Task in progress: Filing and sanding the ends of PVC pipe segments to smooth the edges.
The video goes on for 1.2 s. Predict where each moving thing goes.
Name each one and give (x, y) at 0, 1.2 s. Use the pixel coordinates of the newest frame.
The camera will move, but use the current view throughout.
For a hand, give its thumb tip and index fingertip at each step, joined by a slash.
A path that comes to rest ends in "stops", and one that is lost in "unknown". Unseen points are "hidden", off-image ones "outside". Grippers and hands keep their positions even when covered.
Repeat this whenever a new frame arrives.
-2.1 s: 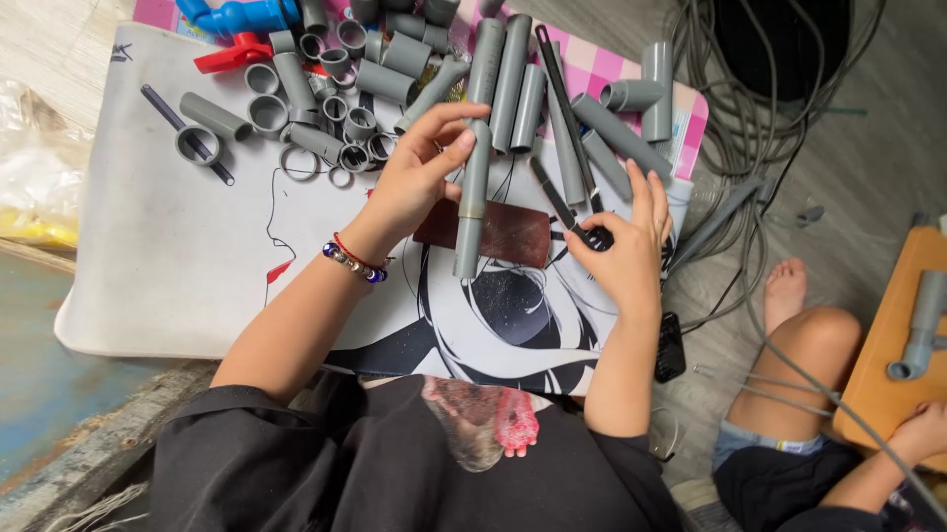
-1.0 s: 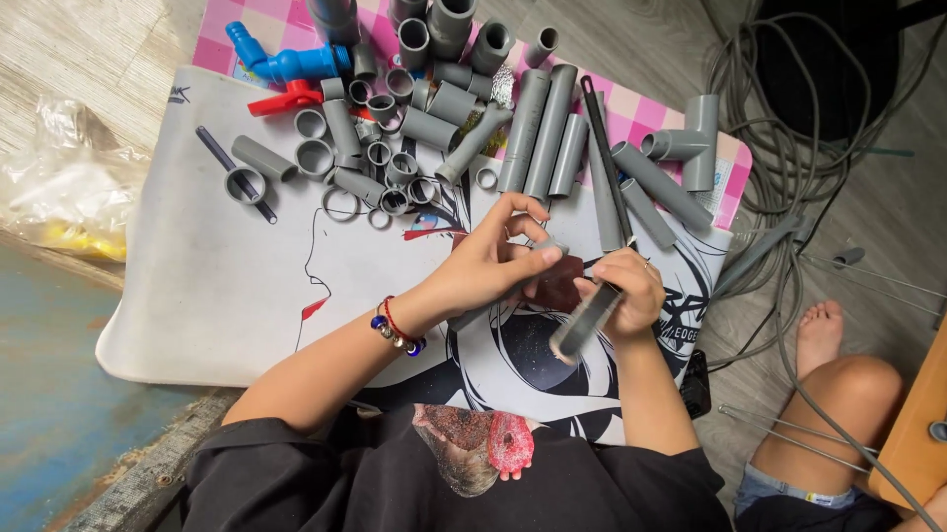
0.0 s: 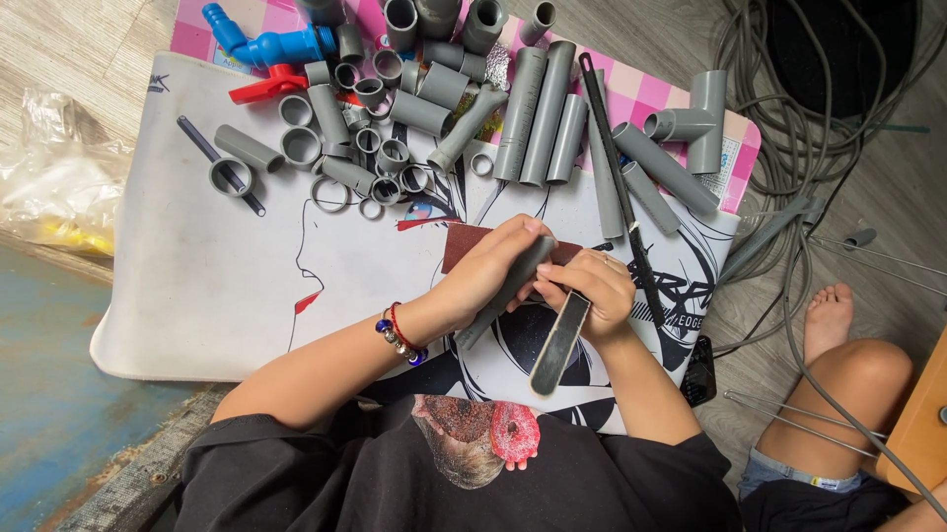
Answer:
gray PVC pipe with tapered end: (506, 291) (550, 271)
black flat sanding file: (564, 335) (602, 282)
left hand: (531, 218)/(549, 243) (565, 274)/(587, 244)
right hand: (533, 278)/(541, 266) (619, 230)/(609, 235)

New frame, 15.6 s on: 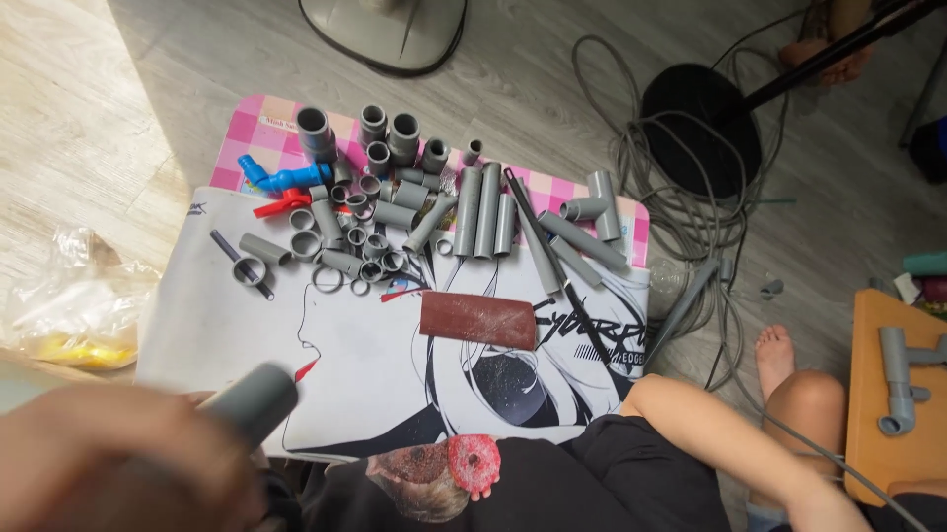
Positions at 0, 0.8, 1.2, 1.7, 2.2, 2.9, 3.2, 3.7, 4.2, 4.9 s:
gray PVC pipe with tapered end: (237, 417) (489, 339) (466, 322) (496, 323) (495, 325) (490, 320) (501, 313) (527, 291) (467, 294) (442, 272)
black flat sanding file: hidden (540, 321) (540, 321) (541, 321) (568, 261) (575, 284) (581, 276) (605, 281) (580, 299) (556, 288)
left hand: (169, 378)/(157, 267) (502, 351)/(506, 332) (472, 295)/(486, 276) (499, 328)/(509, 304) (499, 330)/(509, 307) (458, 274)/(468, 290) (429, 259)/(430, 255) (444, 292)/(423, 222) (492, 305)/(498, 292) (466, 280)/(466, 274)

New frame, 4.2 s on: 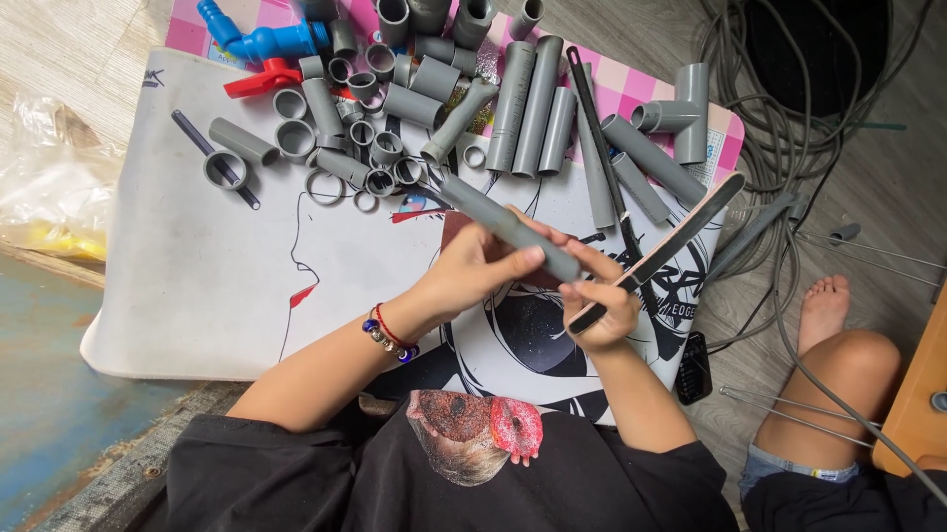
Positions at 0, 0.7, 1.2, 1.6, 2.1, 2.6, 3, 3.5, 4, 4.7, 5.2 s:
gray PVC pipe with tapered end: (511, 229) (482, 196) (493, 190) (490, 188) (484, 197) (497, 217) (488, 210) (515, 223) (523, 220) stops
black flat sanding file: (656, 254) (620, 228) (592, 271) (597, 275) (559, 292) (575, 288) (695, 196) (611, 269) (580, 284) (587, 283) (558, 292)
left hand: (543, 254)/(552, 232) (512, 212)/(511, 199) (506, 209)/(516, 168) (511, 215)/(519, 177) (510, 218)/(514, 200) (525, 235)/(532, 220) (519, 236)/(527, 208) (539, 262)/(548, 197) (544, 264)/(553, 213) (543, 262)/(551, 203) (545, 258)/(552, 199)
right hand: (563, 283)/(581, 281) (648, 256)/(645, 226) (617, 266)/(606, 268) (612, 267)/(602, 273) (577, 295)/(573, 277) (600, 293)/(590, 279) (717, 236)/(704, 207) (631, 266)/(615, 268) (595, 284)/(582, 284) (614, 260)/(595, 272) (586, 267)/(573, 276)

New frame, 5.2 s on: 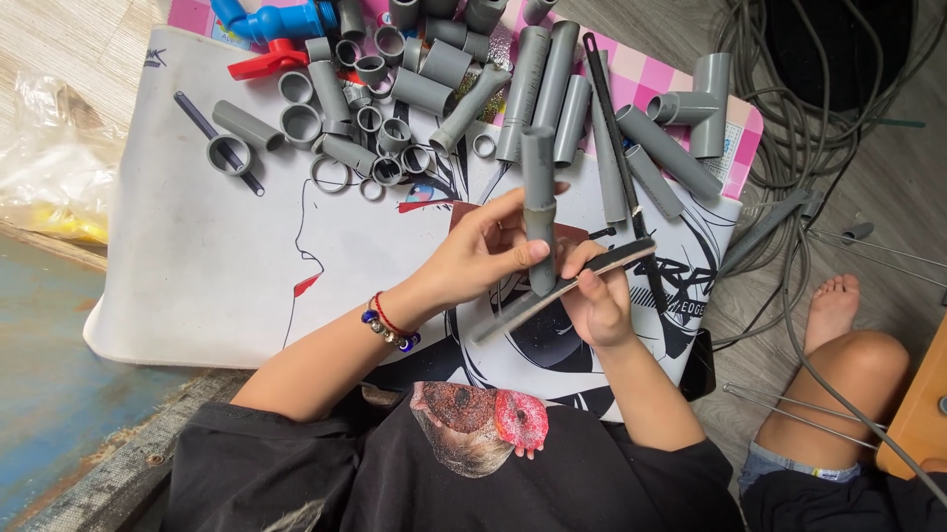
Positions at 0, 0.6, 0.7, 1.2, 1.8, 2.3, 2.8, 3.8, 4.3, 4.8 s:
black flat sanding file: (565, 287) (699, 258) (655, 273) (625, 269) (615, 274) (581, 289) (694, 260) (587, 314) (576, 253) (578, 216)
left hand: (555, 252)/(563, 191) (549, 248)/(550, 190) (547, 248)/(549, 192) (552, 253)/(554, 193) (551, 241)/(546, 184) (548, 239)/(541, 183) (543, 237)/(537, 182) (554, 253)/(553, 195) (545, 235)/(531, 183) (538, 239)/(528, 177)
right hand: (595, 262)/(581, 270) (739, 226)/(697, 239) (696, 254)/(658, 258) (661, 284)/(624, 273) (644, 287)/(611, 277) (611, 299)/(582, 286) (747, 253)/(699, 259) (534, 294)/(575, 288) (551, 258)/(567, 240) (556, 243)/(579, 197)

